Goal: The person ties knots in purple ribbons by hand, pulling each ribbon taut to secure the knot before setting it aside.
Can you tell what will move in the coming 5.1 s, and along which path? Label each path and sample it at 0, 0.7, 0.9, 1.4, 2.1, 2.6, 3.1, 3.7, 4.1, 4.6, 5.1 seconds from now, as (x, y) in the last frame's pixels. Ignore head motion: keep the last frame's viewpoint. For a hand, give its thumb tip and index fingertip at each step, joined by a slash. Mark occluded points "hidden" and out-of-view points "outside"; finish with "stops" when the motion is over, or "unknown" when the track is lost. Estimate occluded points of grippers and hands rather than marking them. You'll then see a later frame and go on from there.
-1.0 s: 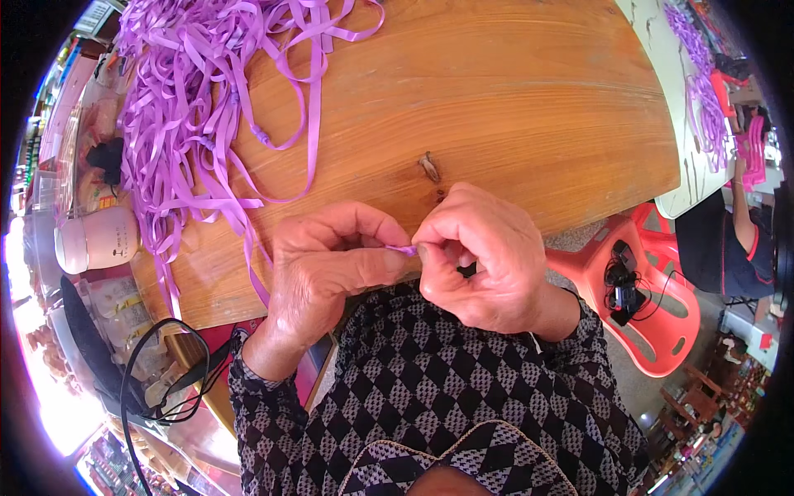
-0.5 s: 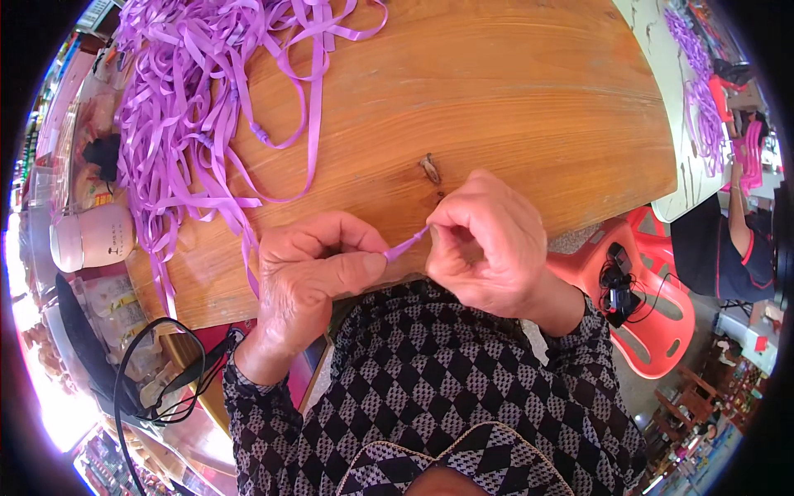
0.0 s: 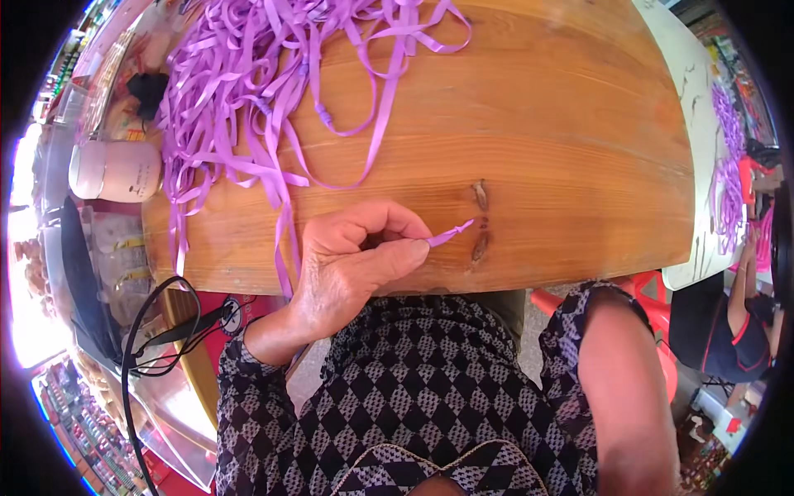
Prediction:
purple ribbon: (440, 238) (451, 289) (427, 276) (441, 279) (419, 292) (410, 310) (406, 368) (190, 266) (342, 132) (338, 191) (426, 208)
left hand: (419, 247)/(421, 244) (422, 276)/(423, 268) (414, 270)/(414, 259) (414, 275)/(414, 263) (392, 298)/(379, 288) (398, 316)/(384, 305) (374, 360)/(364, 349) (51, 298)/(67, 302) (127, 132)/(137, 129) (490, 246)/(492, 185) (385, 221)/(417, 207)

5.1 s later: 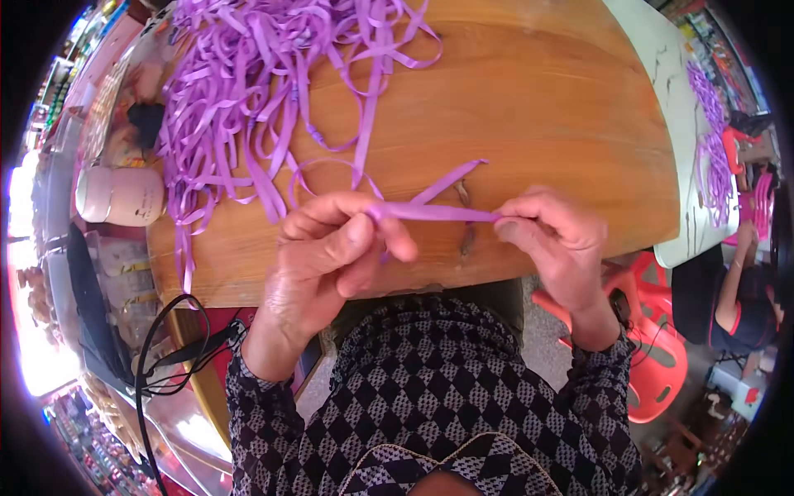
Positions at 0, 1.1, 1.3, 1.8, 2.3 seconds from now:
purple ribbon: (403, 211) (360, 238) (363, 234) (352, 234) (328, 229)
left hand: (364, 221)/(393, 208) (430, 270)/(429, 244) (436, 268)/(436, 247) (425, 271)/(415, 258) (418, 243)/(417, 251)
right hand: (492, 231)/(497, 221) (444, 254)/(443, 247) (443, 254)/(437, 242) (425, 273)/(438, 243) (434, 268)/(445, 253)

